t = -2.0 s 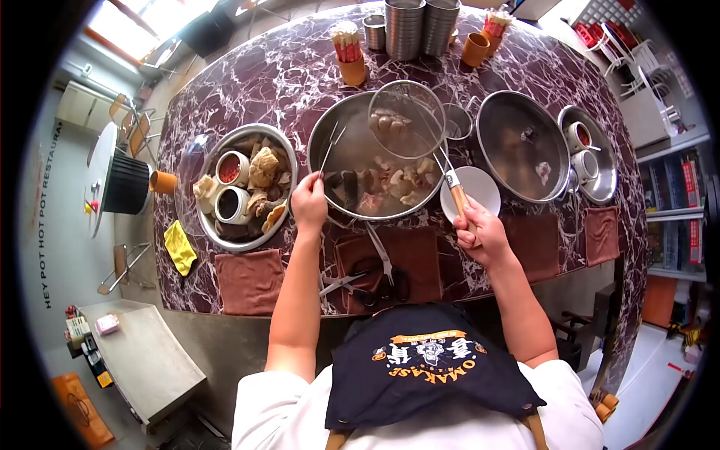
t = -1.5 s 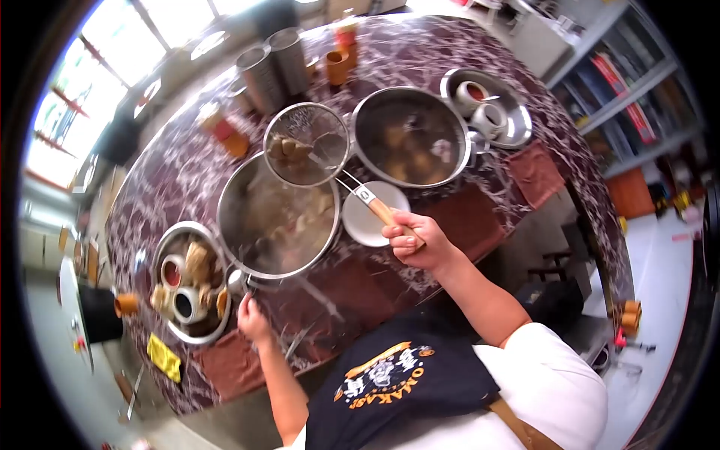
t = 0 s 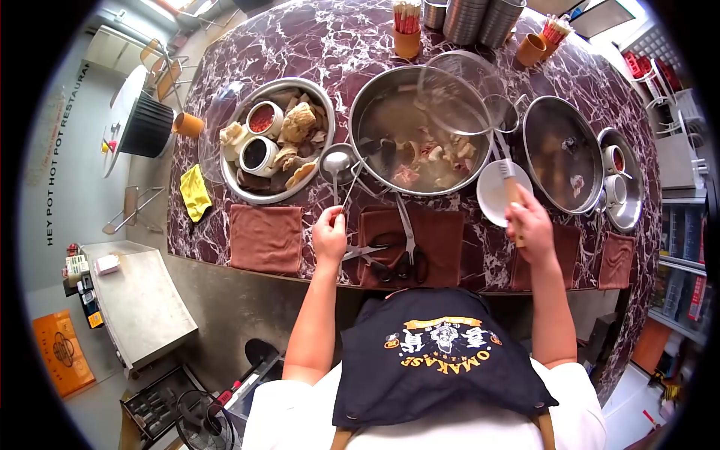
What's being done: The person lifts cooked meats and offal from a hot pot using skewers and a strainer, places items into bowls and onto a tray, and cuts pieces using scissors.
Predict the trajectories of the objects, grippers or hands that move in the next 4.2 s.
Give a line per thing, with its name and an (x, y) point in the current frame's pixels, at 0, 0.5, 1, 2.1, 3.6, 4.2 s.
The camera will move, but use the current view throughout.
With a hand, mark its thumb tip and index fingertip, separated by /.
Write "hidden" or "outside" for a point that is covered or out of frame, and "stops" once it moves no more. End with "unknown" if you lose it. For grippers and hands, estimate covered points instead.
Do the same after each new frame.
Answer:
wire mesh strainer with wooden handle: (472, 110) (436, 114) (450, 94) (471, 103) (517, 88) (479, 122)
two-pronged metal skewer fork: (352, 184) (359, 163) (376, 173) (403, 128) (434, 110) (436, 31)
pale floppy strip of offal: hidden hidden hidden hidden (454, 105) (460, 45)
left hand: (339, 213)/(340, 207) (334, 181)/(337, 178) (352, 186)/(354, 184) (386, 131)/(388, 130) (418, 137)/(421, 131) (401, 66)/(411, 60)
right hand: (517, 204)/(514, 183) (471, 199)/(480, 174) (482, 180)/(490, 152) (492, 179)/(497, 159) (547, 201)/(545, 174) (504, 197)/(496, 180)

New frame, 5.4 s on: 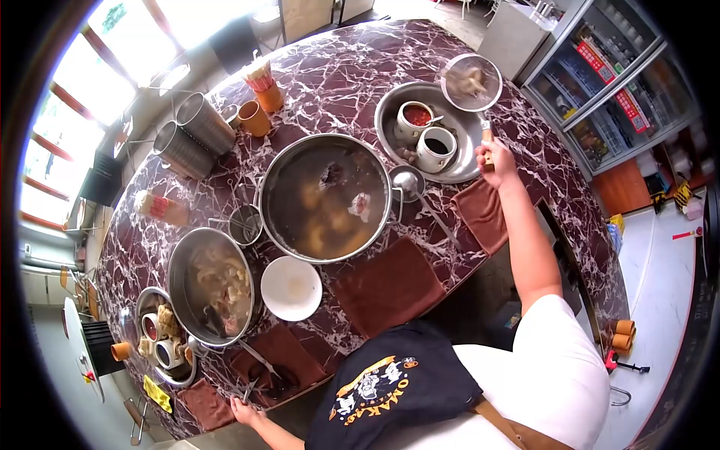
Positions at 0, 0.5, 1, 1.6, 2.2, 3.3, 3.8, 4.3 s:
wire mesh strainer with wooden handle: (475, 96) (468, 82) (407, 112) (216, 191) (189, 246) (212, 232) (206, 236) (201, 241)
two-pronged metal skewer fork: (249, 390) (218, 354) (187, 308) (191, 298) (165, 291) (198, 314) (212, 265) (178, 281)
short curled piece of intestine: hidden hidden hidden hidden (173, 261) (289, 293) stops
long pale cooked intestine: hidden hidden (193, 281) (193, 281) (193, 281) (193, 281) (204, 253) (174, 272)
left hand: (232, 397)/(229, 393) (204, 358)/(202, 353) (181, 324)/(184, 320) (188, 311)/(190, 305) (171, 311)/(170, 306) (197, 323)/(198, 319) (210, 276)/(212, 272) (183, 300)/(182, 294)
right hand: (483, 142)/(483, 141) (467, 135)/(469, 128) (424, 180)/(427, 169) (268, 266)/(269, 236) (244, 305)/(244, 276) (275, 302)/(273, 272) unknown

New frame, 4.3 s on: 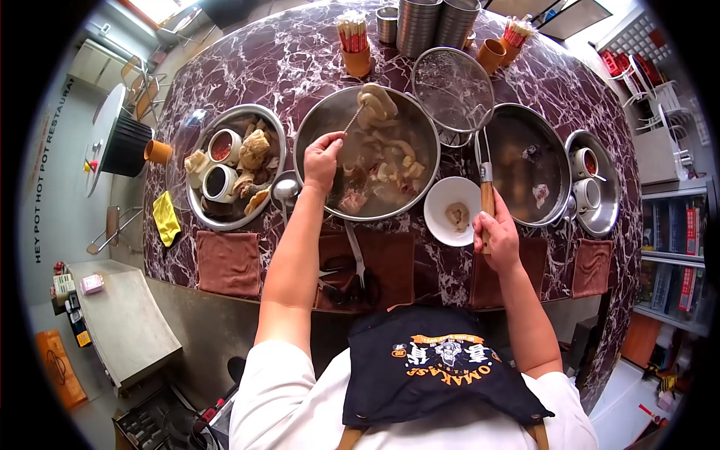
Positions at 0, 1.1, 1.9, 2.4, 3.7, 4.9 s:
wire mesh strainer with wooden handle: (460, 108) (423, 116) (401, 158) (463, 114) (434, 132) (434, 162)
two-pronged metal skewer fork: (354, 117) hidden (334, 159) (355, 147) (313, 65) hidden
long pale cooked intestine: (377, 105) (376, 28) (393, 147) (452, 100) (427, 121) (444, 160)
very long pale cooked intestine: hidden hidden hidden (387, 136) (359, 53) (397, 3)
left hand: (340, 139)/(344, 132) outside (308, 174)/(310, 170) (336, 153)/(339, 151) (277, 90)/(284, 78) unknown
right hand: (485, 214)/(488, 186) (457, 195)/(458, 168) (459, 216)/(450, 214) (511, 207)/(495, 187) (469, 210)/(458, 196) (462, 211)/(460, 209)

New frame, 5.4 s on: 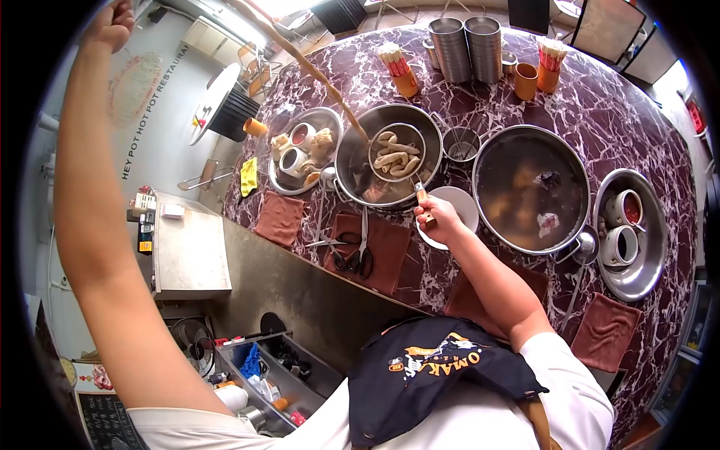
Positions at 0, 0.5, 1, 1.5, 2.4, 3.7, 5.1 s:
wire mesh strainer with wooden handle: (404, 162) (400, 157) (395, 151) (372, 174) (343, 235) (334, 222) (321, 269)
two-pronged metal skewer fork: hidden hidden hidden (373, 170) (370, 238) (375, 220) (333, 294)
long pale cooked intestine: (395, 155) (393, 154) (391, 149) (354, 175) (255, 305) (248, 281) (312, 285)
very long pale cooked intestine: (296, 54) (306, 64) (311, 77) (375, 156) (315, 243) (308, 226) (328, 282)
right hand: (421, 201)/(422, 200) (418, 199)/(420, 198) (420, 197)/(421, 195) (437, 210)/(432, 209) (384, 274)/(368, 270) (381, 270)/(378, 270) (345, 305)/(351, 289)

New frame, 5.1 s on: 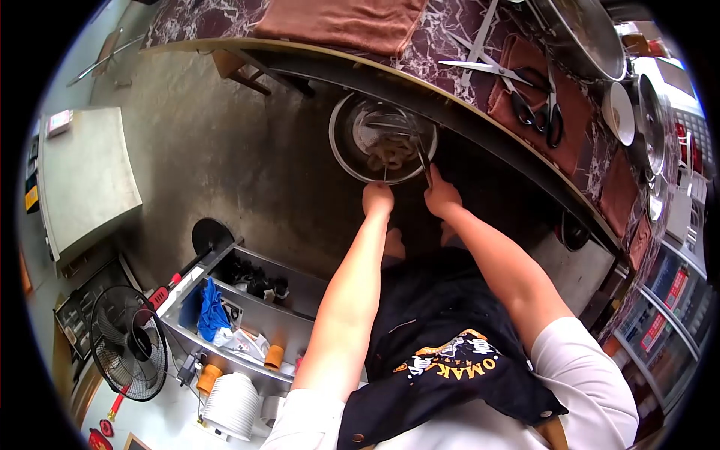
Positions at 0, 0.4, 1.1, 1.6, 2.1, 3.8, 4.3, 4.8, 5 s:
wire mesh strainer with wooden handle: (394, 126) (396, 163) (617, 45) hidden hidden (618, 49) (653, 74) (644, 52) (655, 60)
two-pronged metal skewer fork: (385, 171) (313, 259) (267, 333) (192, 333) (196, 326) hidden (330, 315) (343, 271) (292, 183)
left hand: (382, 185)/(385, 186) (324, 277)/(322, 285) (282, 345)/(287, 344) (202, 348)/(204, 350) (206, 342)/(208, 345) (198, 344)/(197, 343) (337, 302)/(341, 302) (357, 286)/(364, 289) (314, 212)/(321, 215)
right hand: (427, 191)/(432, 164) (445, 211)/(440, 205) (599, 70)/(606, 66) (162, 231)/(158, 224) (159, 285)/(157, 280) (366, 184)/(376, 164) (569, 108)/(593, 109) (619, 78)/(617, 73) (628, 88)/(623, 86)

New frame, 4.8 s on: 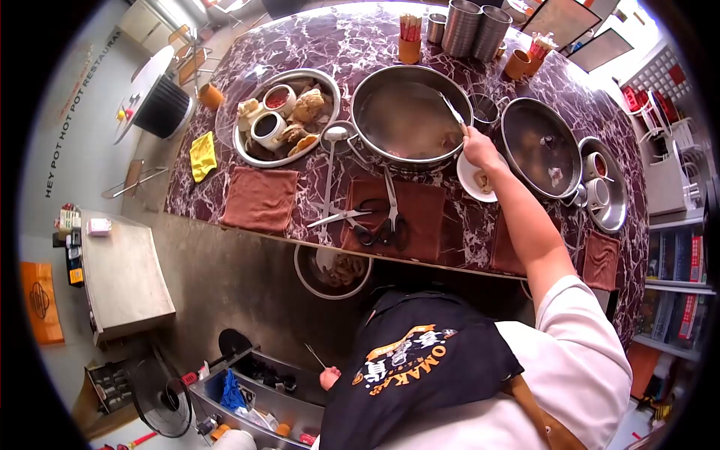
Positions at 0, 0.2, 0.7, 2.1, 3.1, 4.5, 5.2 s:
wire mesh strainer with wooden handle: (443, 108) (442, 111) (443, 90) (478, 49) (426, 79) (633, 200) (522, 68)
two-pronged metal skewer fork: (315, 355) (265, 300) (288, 206) (426, 119) (382, 82) hidden (350, 161)
dark chunk of cooked meat: hidden hidden hidden (442, 118) (412, 84) hidden hidden
left hand: (327, 365)/(332, 367) (280, 316)/(285, 317) (281, 222)/(284, 225) (412, 130)/(417, 130) (366, 94)/(372, 94) (319, 210)/(317, 205) (342, 178)/(342, 178)
right hand: (466, 137)/(467, 131) (470, 142)/(470, 141) (501, 152)/(494, 147) (500, 145)/(495, 128) (462, 159)/(452, 149) (611, 233)/(610, 232) (543, 171)/(545, 155)

